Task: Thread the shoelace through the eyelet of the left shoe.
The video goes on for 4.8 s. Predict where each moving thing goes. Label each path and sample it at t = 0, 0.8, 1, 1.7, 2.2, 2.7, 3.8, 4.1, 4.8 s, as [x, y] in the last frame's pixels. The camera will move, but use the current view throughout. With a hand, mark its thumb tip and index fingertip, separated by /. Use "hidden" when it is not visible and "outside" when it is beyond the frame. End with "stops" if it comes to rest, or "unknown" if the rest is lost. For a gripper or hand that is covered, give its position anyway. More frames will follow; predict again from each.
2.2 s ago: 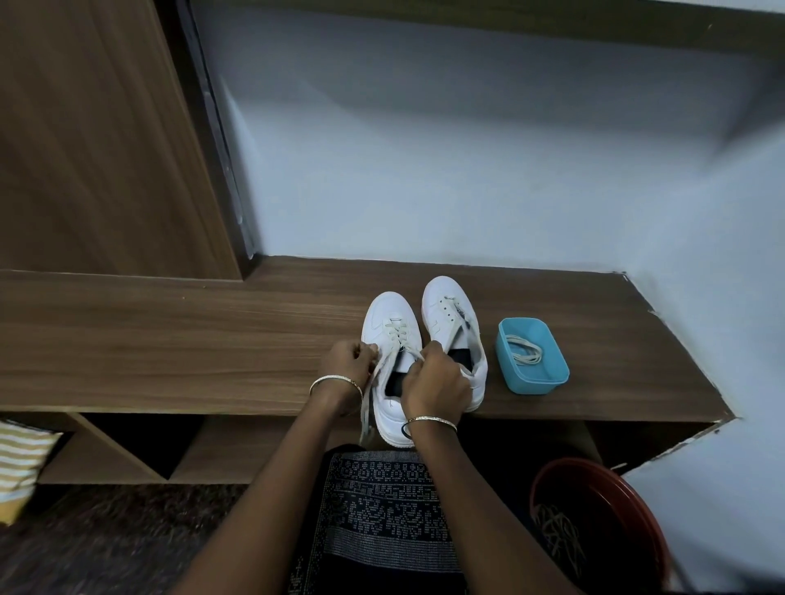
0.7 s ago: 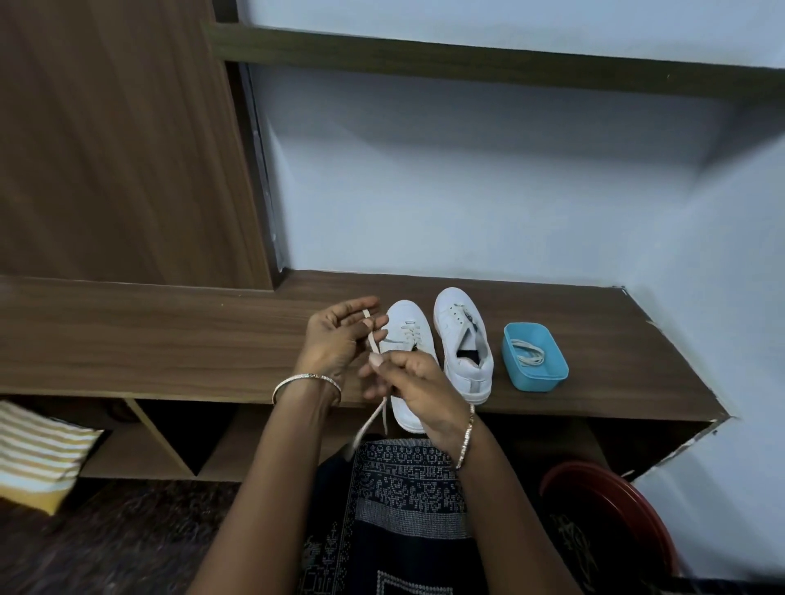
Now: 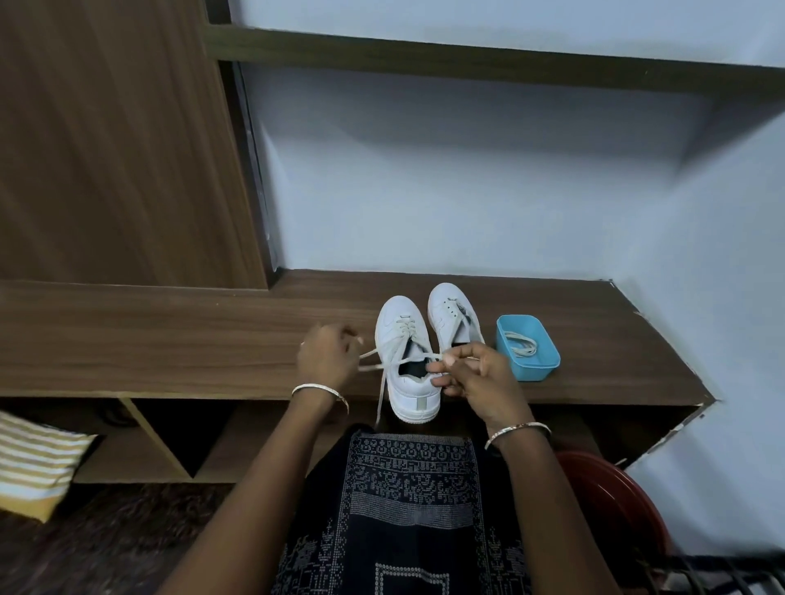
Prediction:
white sneaker: [407, 359] [404, 345] [403, 341] [412, 329] [411, 335] [409, 340] [407, 347] stops
white shoelace: [400, 359] [399, 339] [406, 336] [422, 337] [421, 339] [424, 335] [418, 338] [426, 340] [408, 335]
left hand: [356, 338]/[357, 339] [395, 324]/[394, 328] [403, 325]/[402, 329] [414, 334]/[414, 338] [420, 340]/[416, 336] [411, 358]/[368, 336] [409, 364]/[377, 345] [408, 361]/[382, 347] [390, 344]/[389, 351]
right hand: [445, 357]/[443, 358] [432, 340]/[428, 334] [413, 348]/[422, 333] [425, 338]/[423, 337] [429, 333]/[426, 338] [480, 333]/[475, 333] [439, 344]/[441, 347] [485, 360]/[488, 369] [442, 341]/[441, 347]

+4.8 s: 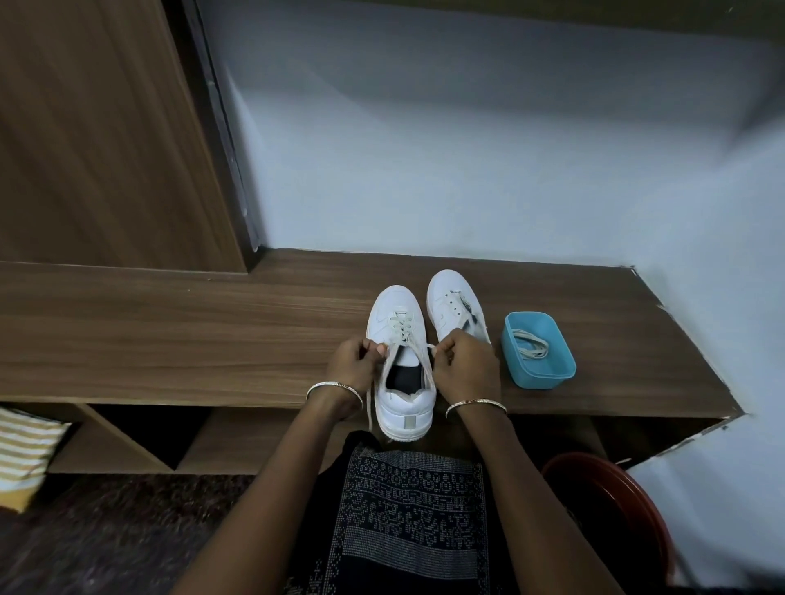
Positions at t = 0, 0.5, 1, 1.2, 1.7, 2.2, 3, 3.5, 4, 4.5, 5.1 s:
left hand: [382, 348]/[380, 358] [376, 338]/[375, 345] [368, 337]/[374, 345] [365, 334]/[369, 341] [381, 319]/[386, 340] [403, 313]/[384, 347] [378, 320]/[378, 341] [398, 348]/[408, 352] [398, 332]/[399, 316] [398, 336]/[393, 343] [393, 330]/[387, 351]
right hand: [442, 349]/[441, 356] [440, 363]/[441, 351] [452, 353]/[447, 360] [445, 345]/[439, 348] [432, 322]/[425, 343] [391, 346]/[383, 352] [393, 347]/[392, 355] [411, 327]/[409, 338] [412, 319]/[412, 330] [440, 318]/[438, 312] [399, 351]/[402, 342]

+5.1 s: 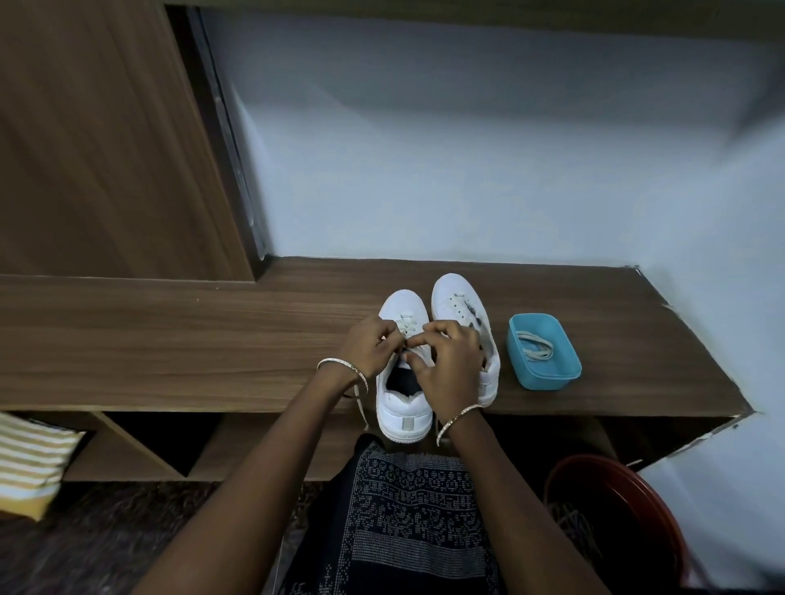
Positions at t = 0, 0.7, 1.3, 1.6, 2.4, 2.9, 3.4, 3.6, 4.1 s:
left hand: [398, 334]/[393, 354] [396, 324]/[389, 347] [403, 323]/[395, 344] [405, 323]/[397, 344] [366, 341]/[370, 350] [367, 339]/[373, 346] [376, 340]/[378, 343] [375, 341]/[377, 344] [395, 327]/[403, 337]
right hand: [405, 354]/[407, 346] [441, 348]/[436, 351] [490, 341]/[493, 329] [396, 346]/[408, 340] [451, 359]/[444, 360] [452, 362]/[446, 361] [450, 364]/[445, 370] [453, 367]/[446, 368] [434, 331]/[425, 339]

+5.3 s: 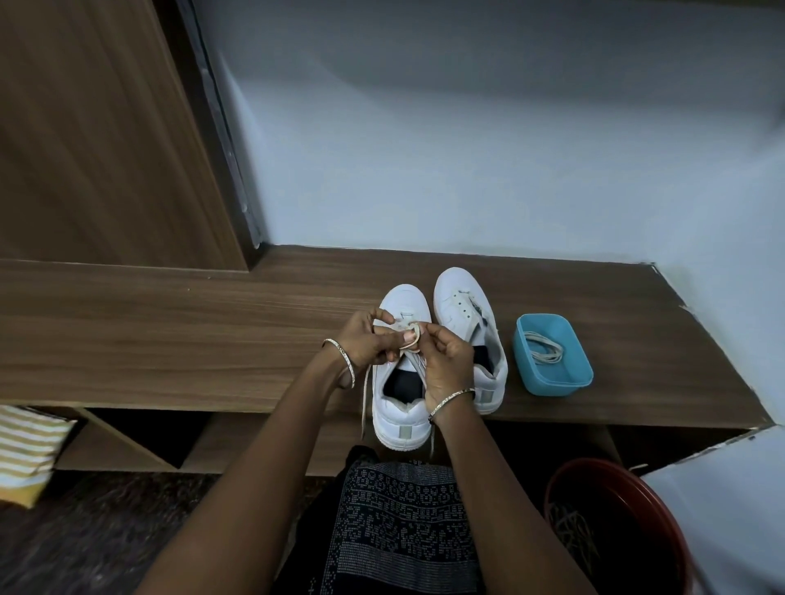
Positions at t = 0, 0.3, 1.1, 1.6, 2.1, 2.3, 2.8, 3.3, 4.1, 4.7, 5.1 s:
white shoelace: [411, 337] [410, 337] [395, 334] [400, 339] [406, 340] [406, 341] [407, 336] [411, 335] [405, 335] [403, 335] [411, 341]
left hand: [411, 337]/[395, 324] [410, 342]/[405, 330] [386, 341]/[389, 323] [378, 336]/[384, 326] [398, 358]/[391, 362] [390, 355]/[385, 364] [397, 327]/[404, 327] [404, 323]/[412, 332] [408, 328]/[396, 332] [401, 336]/[404, 325] [397, 341]/[399, 333]

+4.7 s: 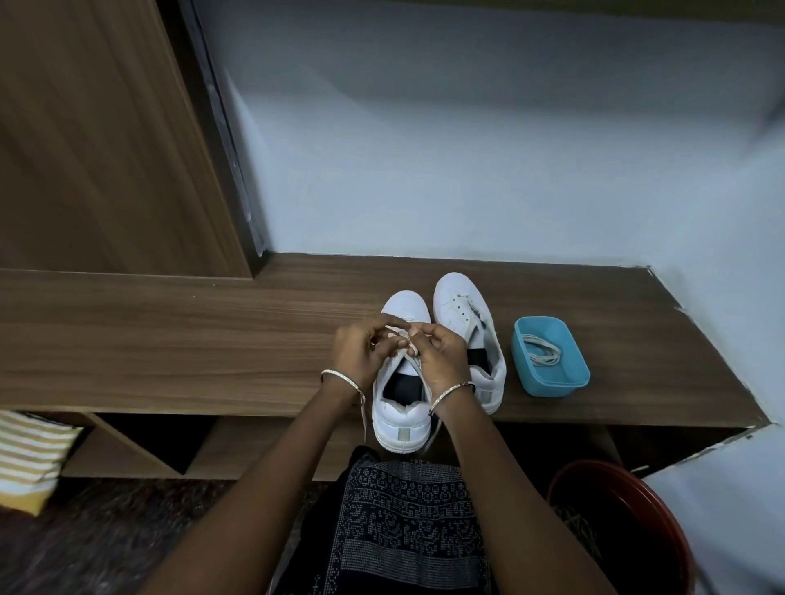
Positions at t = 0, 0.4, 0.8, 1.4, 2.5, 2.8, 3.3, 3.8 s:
white shoelace: [404, 339] [412, 344] [406, 344] [408, 345] [402, 352] [399, 350] [408, 355] [400, 328]
left hand: [401, 339]/[405, 329] [398, 344]/[400, 336] [400, 334]/[395, 351] [398, 335]/[391, 347] [359, 337]/[356, 353] [370, 339]/[361, 343] [410, 389]/[399, 382] [391, 384]/[390, 376]
right hand: [413, 332]/[409, 331] [416, 343]/[414, 329] [401, 354]/[413, 340] [433, 348]/[429, 350] [444, 374]/[444, 366] [439, 380]/[435, 350] [429, 345]/[429, 353] [424, 387]/[426, 386]

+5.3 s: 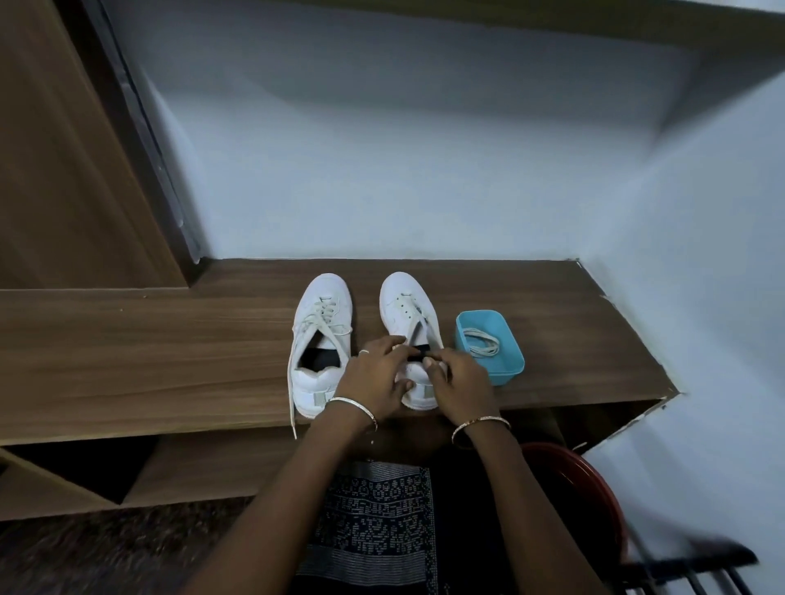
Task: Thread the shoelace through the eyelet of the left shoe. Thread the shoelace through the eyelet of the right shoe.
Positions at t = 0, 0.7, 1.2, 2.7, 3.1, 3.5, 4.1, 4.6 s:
white sneaker: [412, 337] [404, 349] [408, 344] [394, 376] stops
white shoelace: [481, 342] [481, 342] [471, 340] [418, 375] [405, 421] [356, 448] [412, 382] [388, 402]
left hand: [409, 384]/[413, 354] [397, 354]/[395, 357] [429, 339]/[429, 345] [329, 352]/[338, 373] [321, 371]/[334, 374] [377, 354]/[398, 344] [281, 345]/[297, 340] [408, 387]/[405, 384]
right hand: [427, 362]/[425, 360] [482, 333]/[478, 332] [488, 336]/[485, 332] [466, 363]/[460, 375] [488, 365]/[483, 377] [370, 389]/[362, 361] [434, 370]/[426, 363] [400, 370]/[405, 369]

